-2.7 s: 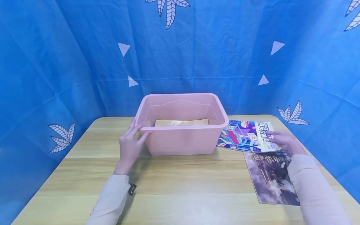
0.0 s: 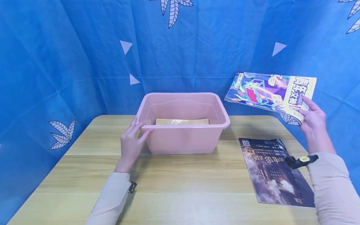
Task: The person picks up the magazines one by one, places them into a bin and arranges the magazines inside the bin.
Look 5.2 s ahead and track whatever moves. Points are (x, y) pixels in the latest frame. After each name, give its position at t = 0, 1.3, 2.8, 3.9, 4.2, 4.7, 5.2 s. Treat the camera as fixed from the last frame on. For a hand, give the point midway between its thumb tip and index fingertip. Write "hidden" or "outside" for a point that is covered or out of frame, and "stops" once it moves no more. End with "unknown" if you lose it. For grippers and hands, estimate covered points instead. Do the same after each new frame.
colorful illustrated magazine: (270, 92) (212, 95) (184, 106) (182, 122) stops
right hand: (298, 102) (242, 101) (210, 102) (208, 103) (212, 103) (222, 106) (231, 116)

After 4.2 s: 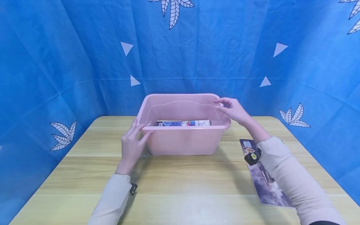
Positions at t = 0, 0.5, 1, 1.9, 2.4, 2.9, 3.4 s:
dark purple magazine with gold lettering: (265, 175) (265, 175) (265, 175) (265, 175) (265, 175) (265, 175) (280, 171)
right hand: (213, 105) (223, 108) (232, 118) (243, 141) (252, 153) (254, 154) (257, 154)

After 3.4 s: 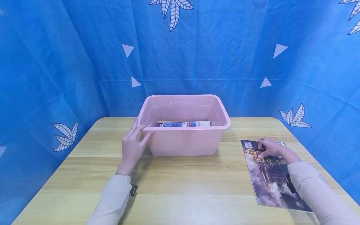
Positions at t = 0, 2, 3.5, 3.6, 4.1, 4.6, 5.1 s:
dark purple magazine with gold lettering: (274, 171) (259, 166) (271, 137) (270, 136) (265, 123) (250, 112) (232, 107)
right hand: (257, 154) (281, 150) (304, 134) (304, 133) (296, 125) (280, 117) (261, 109)

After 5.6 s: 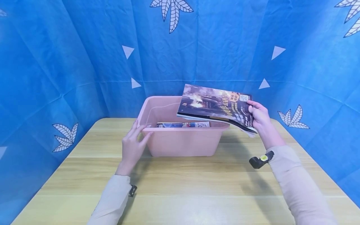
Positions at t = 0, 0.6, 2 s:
dark purple magazine with gold lettering: (215, 106) (197, 98) (183, 122)
right hand: (246, 104) (227, 97) (201, 108)

